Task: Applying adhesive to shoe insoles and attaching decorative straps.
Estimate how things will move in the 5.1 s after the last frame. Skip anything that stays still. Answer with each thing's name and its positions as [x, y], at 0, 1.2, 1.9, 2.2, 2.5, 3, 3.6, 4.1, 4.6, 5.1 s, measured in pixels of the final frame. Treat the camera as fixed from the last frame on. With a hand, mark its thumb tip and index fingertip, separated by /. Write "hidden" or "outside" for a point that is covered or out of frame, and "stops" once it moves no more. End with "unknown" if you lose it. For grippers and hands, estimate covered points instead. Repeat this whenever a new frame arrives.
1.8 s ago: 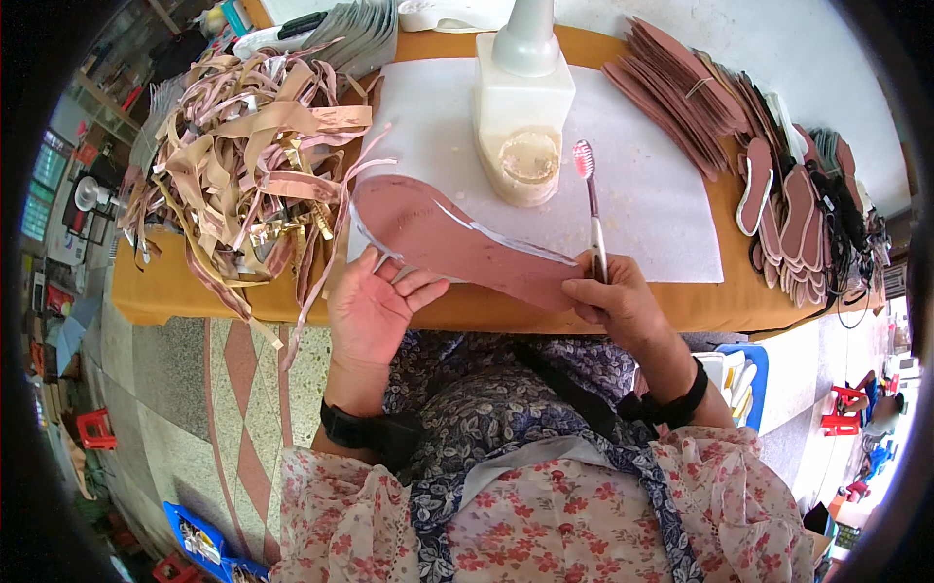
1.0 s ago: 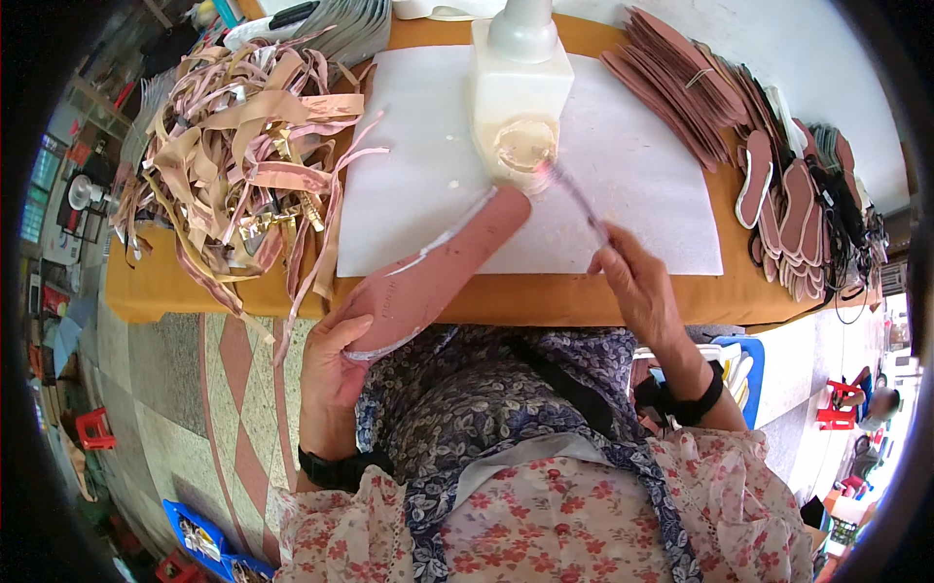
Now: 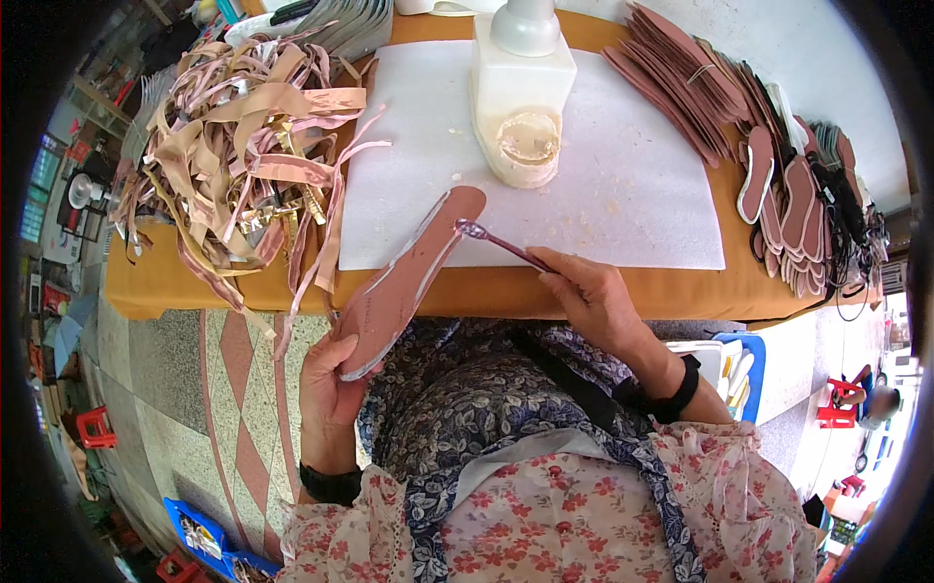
pink shoe insole: [407, 280] [426, 307] [427, 273] [431, 274] [435, 270] [435, 268] [432, 271] [433, 267] stops
toothbrush with pink bristles: [518, 252] [569, 187] [561, 226] [503, 271] [466, 276] [543, 224] [511, 246] [437, 289] [540, 247] [575, 157]
left hand: [348, 334]/[361, 313] [355, 361]/[350, 345] [354, 344]/[365, 335] [371, 349]/[384, 344] [380, 350]/[395, 351] [374, 343]/[386, 346] [378, 348]/[388, 345] [378, 347]/[391, 347] [369, 327]/[378, 316] [367, 334]/[378, 322]
right hand: [547, 280]/[535, 249] [592, 219]/[582, 195] [598, 254]/[585, 224] [558, 297]/[533, 263] [517, 298]/[495, 266] [573, 245]/[562, 228] [543, 269]/[529, 246] [486, 311]/[469, 280] [571, 276]/[557, 247] [603, 183]/[599, 164]

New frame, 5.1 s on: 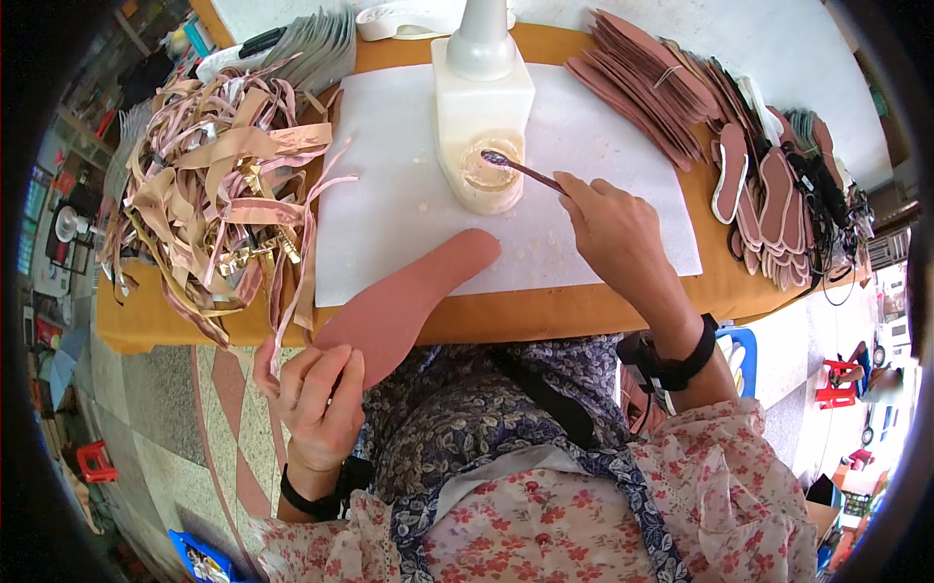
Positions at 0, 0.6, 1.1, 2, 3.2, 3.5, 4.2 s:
toothbrush with pink bristles: [540, 178] [526, 169] [545, 178] [456, 283] [445, 305] [479, 310] [504, 285]
left hand: [347, 369]/[356, 357] [345, 369]/[357, 357] [350, 373]/[358, 358] [371, 378]/[383, 383] [370, 372]/[379, 370] [343, 350]/[354, 337] [341, 350]/[351, 338]
right hand: [570, 202]/[565, 182] [556, 186]/[560, 186] [582, 199]/[577, 186] [504, 302]/[484, 275] [489, 320]/[470, 294] [521, 328]/[493, 298] [533, 312]/[518, 282]

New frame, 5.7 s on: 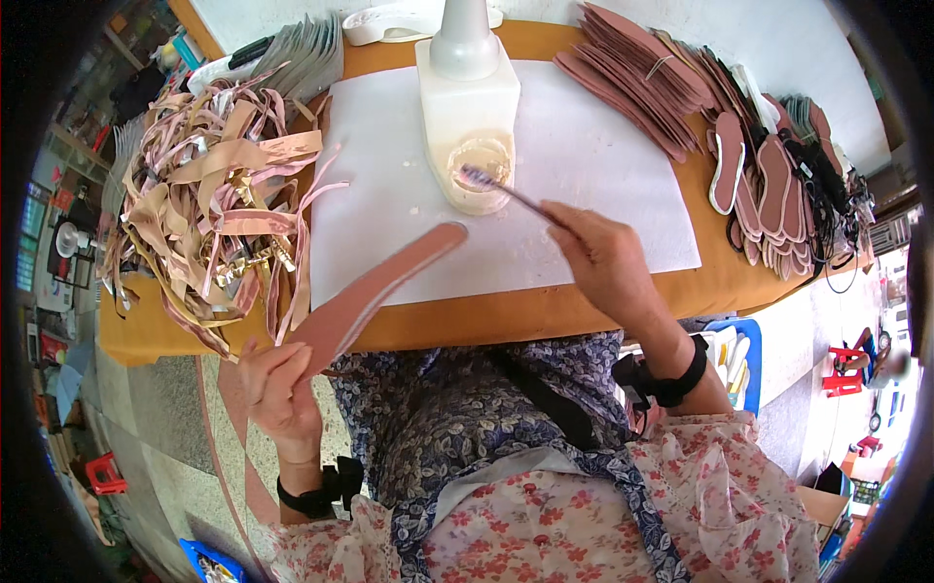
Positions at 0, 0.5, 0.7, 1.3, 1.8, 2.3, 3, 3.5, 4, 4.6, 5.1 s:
pink shoe insole: [372, 291] [330, 290] [356, 321] [376, 357] [350, 347] [343, 343] [357, 366] [320, 332] [273, 218] [489, 293] [319, 310]
toothbrush with pink bristles: [525, 201] [544, 177] [538, 172] [546, 181] stops
thin pink trim strip: [299, 265] [299, 265] [299, 265] [299, 265] [299, 265] [299, 265] [299, 265] [302, 283] hidden hidden [591, 283]
left hand: [305, 364]/[310, 353] [266, 371]/[262, 370] [293, 382]/[281, 377] [316, 372]/[308, 358] [288, 377]/[281, 356] [290, 378]/[284, 357] [304, 397]/[297, 373] [263, 389]/[256, 360] [162, 377]/[158, 316] [306, 362]/[296, 279] [224, 365]/[210, 329]
right hand: [551, 235]/[545, 217] [566, 202]/[562, 181] [559, 199]/[555, 176] [541, 239]/[529, 217] [478, 267]/[465, 250] [499, 272]/[486, 257] [502, 274]/[490, 259] [502, 282]/[486, 266] [491, 285]/[479, 261] [403, 346]/[392, 325] [570, 221]/[555, 227]

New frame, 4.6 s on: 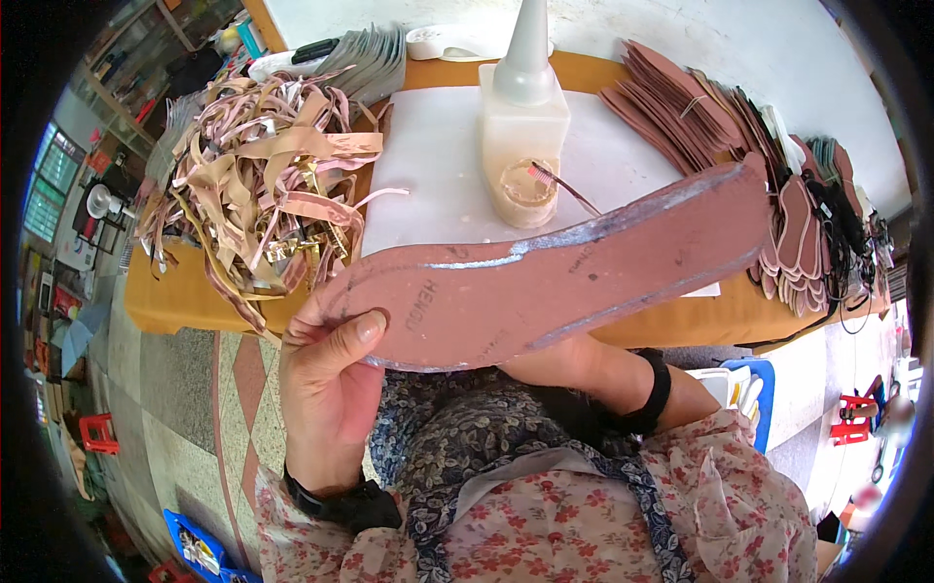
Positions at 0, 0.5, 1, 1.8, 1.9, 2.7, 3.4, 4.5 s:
pink shoe insole: [540, 284] [369, 296] [471, 343] [473, 346] [474, 346] [491, 341] [494, 326] [492, 332]
toothbrush with pink bristles: [581, 198] [581, 198] [581, 198] [581, 198] [581, 198] [581, 198] [585, 197] [507, 279]
thin pink trim strip: hidden [619, 302] [552, 287] [509, 309] [509, 309] [506, 303] [501, 310] [495, 313]
left hand: [372, 323]/[368, 254] [267, 332]/[258, 297] [413, 338]/[407, 316] [414, 335]/[408, 311] [415, 336]/[409, 311] [442, 341]/[443, 318] [438, 325]/[438, 304] [437, 321]/[436, 298]
right hand: [451, 331]/[443, 312] [606, 239]/[592, 245] [551, 288]/[543, 285] [541, 306]/[523, 293] [537, 307]/[519, 294] [519, 300]/[517, 311] [597, 220]/[593, 196] [549, 286]/[521, 263]

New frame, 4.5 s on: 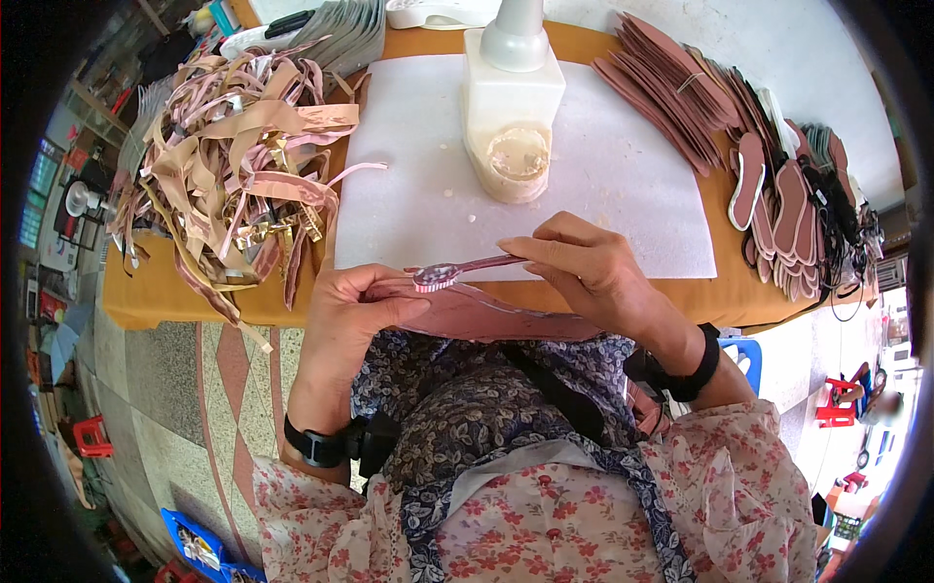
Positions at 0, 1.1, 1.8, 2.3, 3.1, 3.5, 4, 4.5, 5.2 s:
pink shoe insole: [479, 318] [473, 343] [502, 356] [494, 345] [484, 345] [485, 337] [481, 333] stops
toothbrush with pink bristles: [496, 261] [563, 178] [580, 191] stops
thin pink trim strip: [482, 296] [456, 313] [477, 314] [494, 297] [476, 297] [474, 290] [459, 290] [479, 292] [482, 287]
left hand: [419, 307]/[417, 282] [423, 344]/[427, 324] [457, 350]/[462, 330] [449, 331]/[450, 304] [442, 321]/[449, 275] [445, 316]/[449, 269] [442, 297]/[446, 284] [424, 286]/[426, 278] [414, 286]/[415, 278]
right hand: [540, 267]/[510, 242] [575, 203]/[572, 177] [495, 322]/[476, 300] [513, 308]/[516, 296] [503, 326]/[496, 306] [482, 301]/[488, 288] [471, 296]/[474, 286] [505, 300]/[490, 282] [496, 303]/[491, 289]

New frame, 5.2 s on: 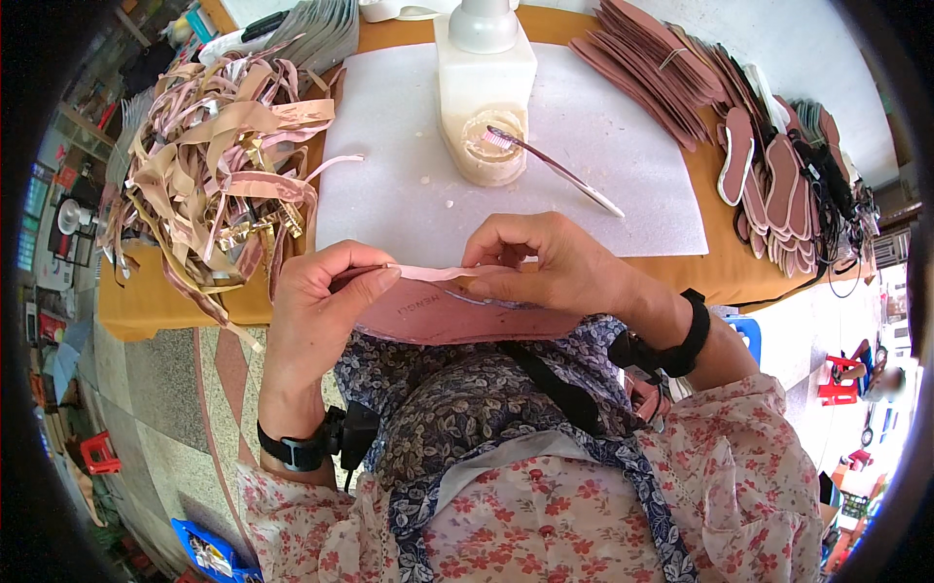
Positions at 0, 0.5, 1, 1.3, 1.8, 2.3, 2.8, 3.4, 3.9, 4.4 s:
thin pink trim strip: [460, 273] [445, 274] [441, 276] [441, 277] [453, 279] [460, 275] [460, 264] [458, 286] [457, 297] [462, 286]
left hand: [390, 275]/[391, 267] [388, 273]/[389, 268] [394, 275]/[395, 270] [399, 275]/[399, 270] [399, 274]/[398, 271] [382, 267]/[383, 265] [379, 268]/[380, 266] [379, 288]/[380, 279] [383, 296]/[385, 287] [371, 288]/[372, 279]
right hand: [474, 288]/[469, 274] [472, 278]/[469, 270] [469, 287]/[466, 276] [467, 288]/[466, 277] [471, 283]/[465, 274] [488, 283]/[474, 277] [481, 286]/[470, 264] [481, 263]/[481, 271] [479, 307]/[478, 295] [489, 303]/[495, 281]

